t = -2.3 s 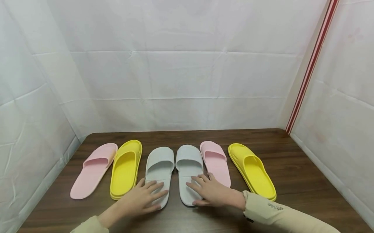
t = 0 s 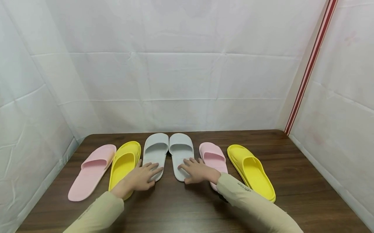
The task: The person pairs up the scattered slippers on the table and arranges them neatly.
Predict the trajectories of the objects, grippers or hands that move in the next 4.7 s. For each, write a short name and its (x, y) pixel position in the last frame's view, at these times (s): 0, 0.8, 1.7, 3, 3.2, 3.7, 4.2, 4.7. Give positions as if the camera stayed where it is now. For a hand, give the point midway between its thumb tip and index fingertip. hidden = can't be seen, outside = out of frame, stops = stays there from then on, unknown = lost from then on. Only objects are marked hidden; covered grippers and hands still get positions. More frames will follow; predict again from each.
left hand: (157, 171) (156, 170) (155, 170) (133, 153) (124, 153) (108, 150) (107, 149) (111, 147)
right hand: (179, 172) (177, 170) (176, 170) (192, 155) (195, 153) (200, 150) (202, 147) (201, 147)

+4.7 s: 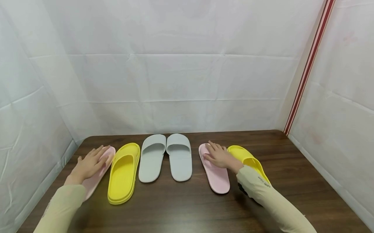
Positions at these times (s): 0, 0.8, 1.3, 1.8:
left hand: (110, 149) (110, 152) (108, 154) (107, 158)

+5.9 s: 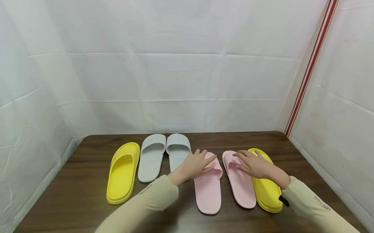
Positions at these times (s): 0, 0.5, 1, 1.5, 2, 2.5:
pink slipper: (208, 183) (208, 182) (208, 182) (208, 176) (206, 163) (203, 155)
pink slipper: (240, 179) (239, 179) (239, 179) (236, 175) (231, 164) (227, 156)
left hand: (210, 160) (208, 187) (207, 200) (206, 193) (204, 178) (200, 168)
right hand: (229, 159) (235, 183) (237, 193) (234, 191) (229, 179) (224, 169)

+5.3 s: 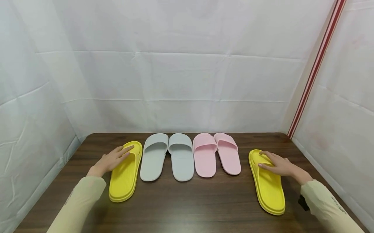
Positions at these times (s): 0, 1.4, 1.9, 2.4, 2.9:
yellow slipper: (125, 172) (126, 169) (146, 165) (168, 168) (194, 173)
yellow slipper: (267, 181) (267, 181) (268, 182) (271, 184) (273, 187)
left hand: (132, 148) (127, 146) (147, 141) (169, 144) (194, 148)
right hand: (253, 157) (259, 160) (260, 160) (262, 162) (263, 163)

